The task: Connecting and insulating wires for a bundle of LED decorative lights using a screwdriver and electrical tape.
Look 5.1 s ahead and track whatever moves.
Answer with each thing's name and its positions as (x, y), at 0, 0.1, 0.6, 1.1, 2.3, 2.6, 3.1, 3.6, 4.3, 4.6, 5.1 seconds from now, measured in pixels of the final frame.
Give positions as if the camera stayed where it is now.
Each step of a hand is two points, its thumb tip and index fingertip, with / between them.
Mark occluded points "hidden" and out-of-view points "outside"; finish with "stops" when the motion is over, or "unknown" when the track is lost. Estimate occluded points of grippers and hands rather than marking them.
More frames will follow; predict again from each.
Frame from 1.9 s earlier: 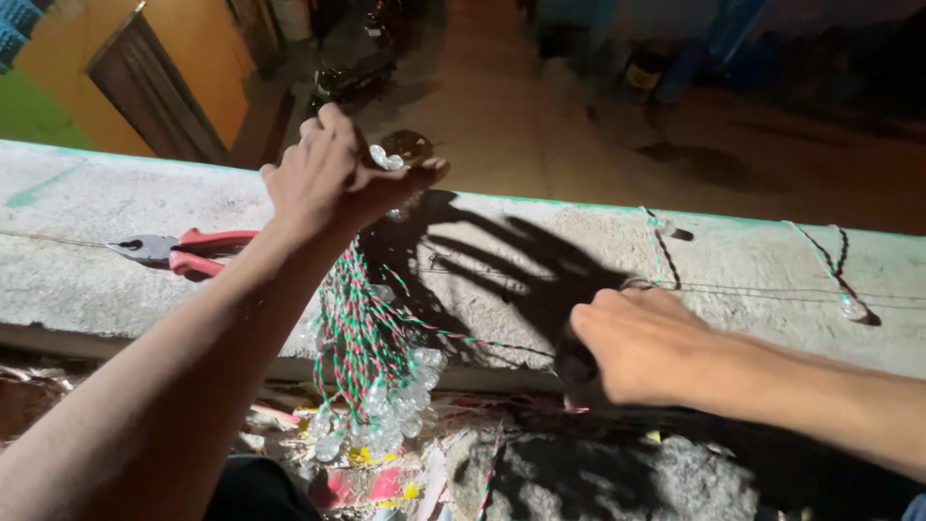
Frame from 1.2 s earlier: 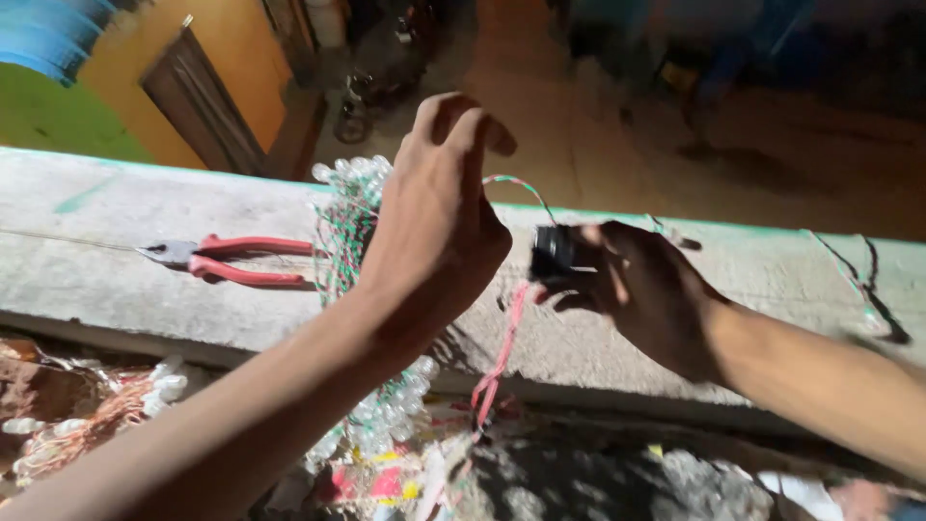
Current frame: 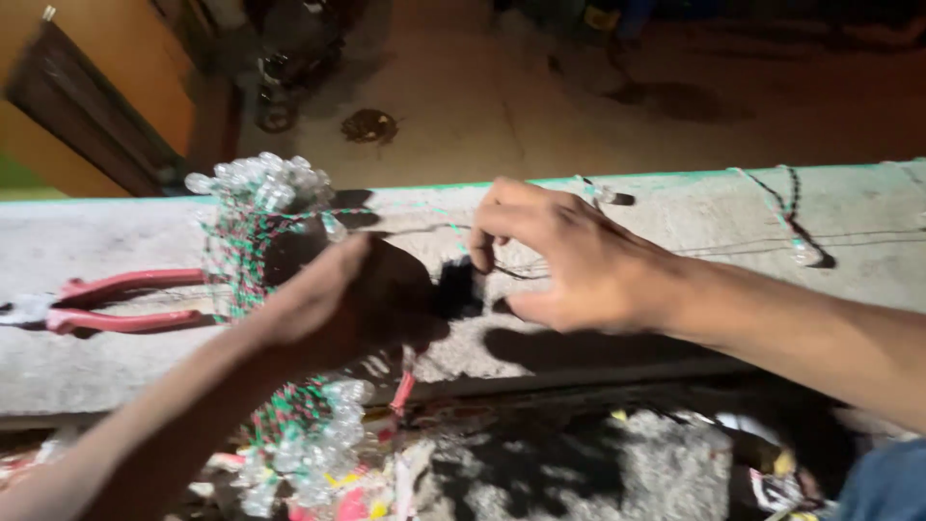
small black controller box: (459, 289) (480, 286) (493, 299) (496, 285) (464, 276) (469, 269) (458, 272) (442, 273) (428, 286) (416, 291) (419, 296)
left hand: (409, 252)/(432, 282) (458, 328)/(449, 308) (416, 291)/(434, 322) (446, 305)/(447, 304) (436, 291)/(435, 323) (447, 290)/(439, 320) (427, 309)/(438, 297) (419, 293)/(424, 285) (405, 292)/(400, 276) (405, 348)/(400, 271) (415, 344)/(388, 283)
right hand: (513, 295)/(488, 258) (537, 294)/(497, 266) (525, 314)/(478, 296) (521, 298)/(473, 265) (508, 291)/(458, 252) (504, 271)/(468, 256) (501, 273)/(453, 249) (492, 279)/(457, 239) (483, 292)/(453, 270) (483, 288)/(456, 267) (481, 284)/(461, 266)

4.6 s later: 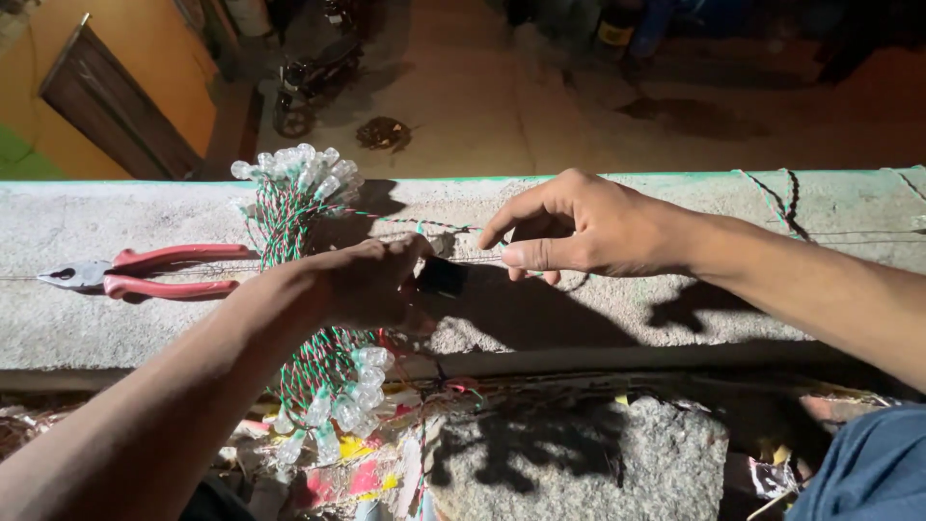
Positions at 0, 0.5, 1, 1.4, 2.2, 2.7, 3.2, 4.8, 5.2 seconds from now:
small black controller box: (441, 278) (447, 281) (444, 282) (438, 282) (425, 305) stops
left hand: (430, 329)/(426, 261) (441, 323)/(416, 270) (443, 313)/(413, 261) (434, 314)/(420, 269) (412, 310)/(395, 267) (116, 271)/(106, 255) (148, 305)/(148, 266) (285, 267)/(296, 229) (404, 321)/(376, 294)
right hand: (508, 266)/(483, 251) (506, 263)/(487, 251) (506, 277)/(484, 260) (504, 286)/(485, 268) (491, 243)/(482, 174) (492, 276)/(483, 244) (476, 292)/(456, 250) outside (470, 311)/(459, 283)

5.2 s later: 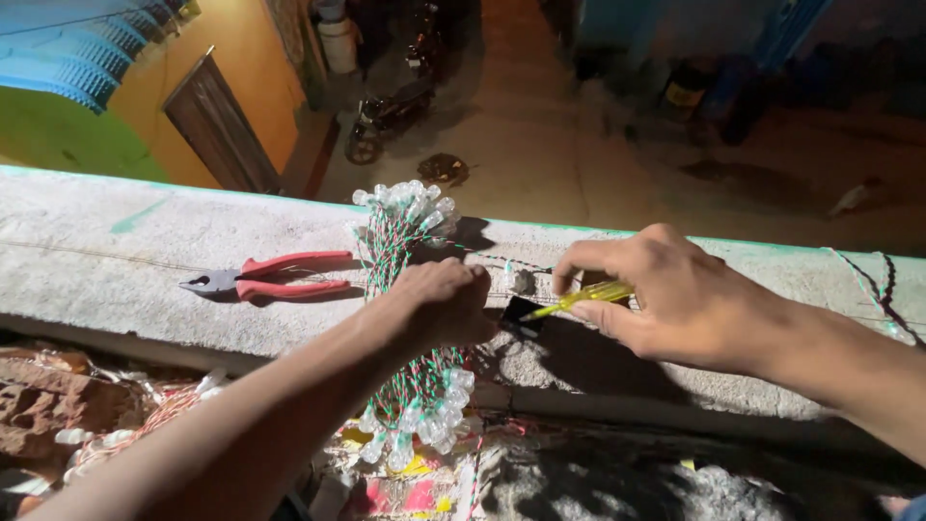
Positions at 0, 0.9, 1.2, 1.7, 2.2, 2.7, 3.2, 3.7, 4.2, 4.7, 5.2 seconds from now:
yellow tester screwdriver: (582, 298) (567, 305) (579, 308) (600, 313) (589, 307) (587, 309) (586, 311) (594, 308) (556, 309) (590, 308) (589, 314)
left hand: (493, 329)/(467, 302) (506, 333)/(506, 301) (503, 336)/(500, 308) (532, 331)/(520, 290) (537, 335)/(535, 305) (536, 328)/(530, 302) (525, 332)/(533, 301) (532, 327)/(530, 296) (523, 329)/(528, 290) (532, 321)/(533, 298) (533, 331)/(528, 303)
right hand: (578, 326)/(564, 299) (556, 322)/(536, 303) (635, 355)/(601, 338) (595, 332)/(567, 303) (588, 327)/(564, 302) (595, 318)/(560, 305) (591, 331)/(569, 307) (582, 322)/(556, 299) (585, 327)/(548, 307) (618, 332)/(592, 317) (584, 328)/(556, 307)

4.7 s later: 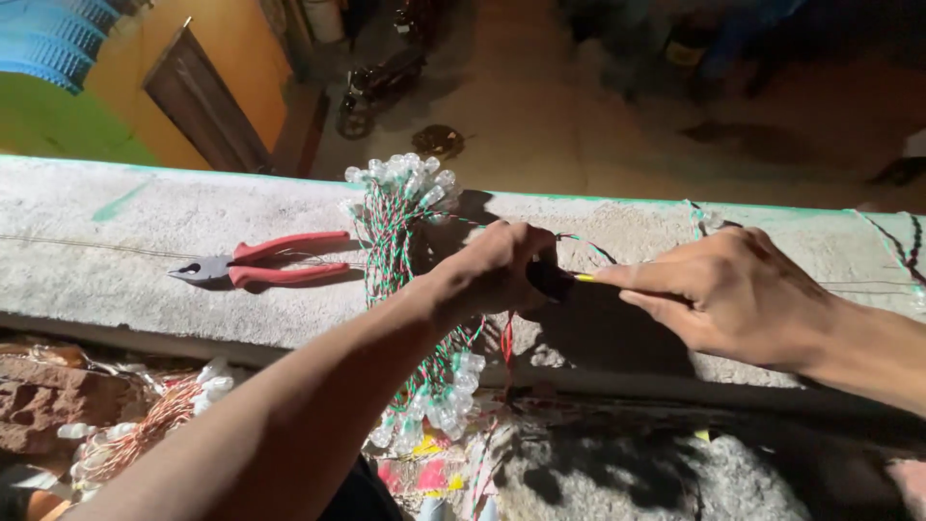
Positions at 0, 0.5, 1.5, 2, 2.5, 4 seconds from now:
small black controller box: (550, 281) (548, 284) (556, 274) (551, 269) (566, 258) (565, 249)
yellow tester screwdriver: (608, 281) (607, 288) (627, 231) (597, 244) (600, 237) (627, 252)
left hand: (545, 296)/(545, 273) (546, 307)/(540, 278) (550, 295)/(537, 243) (588, 300)/(561, 289) (583, 276)/(576, 262) (560, 241)/(542, 256)
right hand: (638, 306)/(610, 290) (601, 302)/(571, 282) (633, 264)/(612, 233) (574, 272)/(582, 281) (579, 260)/(580, 265) (616, 266)/(598, 242)

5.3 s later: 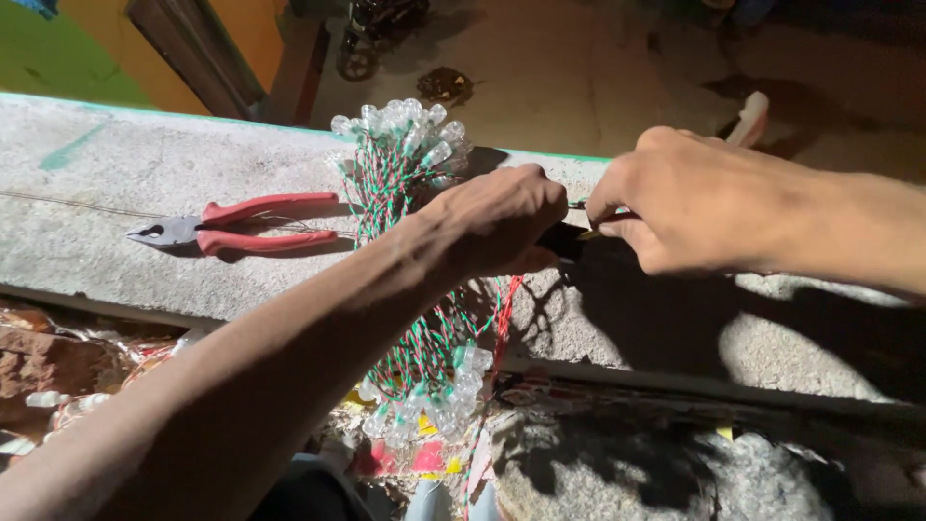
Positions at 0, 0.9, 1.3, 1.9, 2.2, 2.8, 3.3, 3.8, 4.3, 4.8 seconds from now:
yellow tester screwdriver: (596, 233) (610, 236) (603, 228) (593, 217) (589, 212) (580, 211) (627, 215) (621, 221) (599, 218) (580, 215)
left hand: (558, 263)/(536, 230) (547, 247)/(535, 208) (553, 253)/(537, 221) (545, 246)/(554, 217) (553, 261)/(548, 225) (544, 263)/(537, 228) (548, 256)/(549, 231) (545, 261)/(541, 227) (547, 262)/(535, 221) (554, 265)/(536, 233)
right hand: (638, 236)/(603, 220) (640, 249)/(608, 226) (644, 246)/(647, 247) (610, 220)/(596, 201) (617, 197)/(583, 189) (581, 200)/(578, 194) (613, 243)/(600, 194) (605, 245)/(600, 213) (643, 245)/(584, 240) (600, 226)/(559, 207)

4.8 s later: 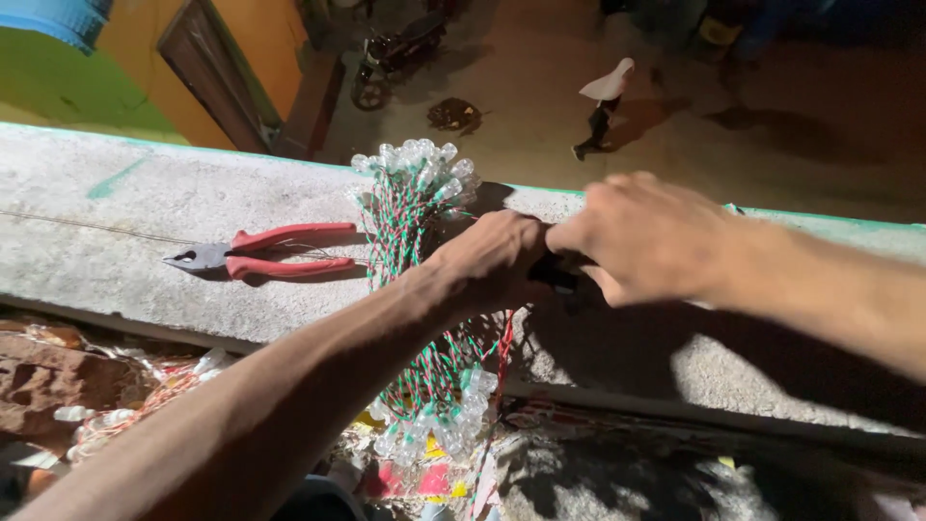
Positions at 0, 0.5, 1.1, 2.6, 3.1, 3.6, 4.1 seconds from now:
yellow tester screwdriver: (579, 249) (564, 246) (615, 241) (583, 247) (577, 225) (592, 234) (609, 244)
left hand: (556, 296)/(538, 265) (544, 296)/(537, 264) (551, 297)/(542, 255) (553, 287)/(554, 244) (561, 275)/(553, 246) (562, 286)/(566, 224) (550, 284)/(551, 248)
right hand: (598, 260)/(559, 242) (573, 242)/(575, 230) (599, 263)/(581, 239) (578, 255)/(574, 231) (595, 243)/(560, 225) (618, 276)/(578, 256) (611, 270)/(597, 250)

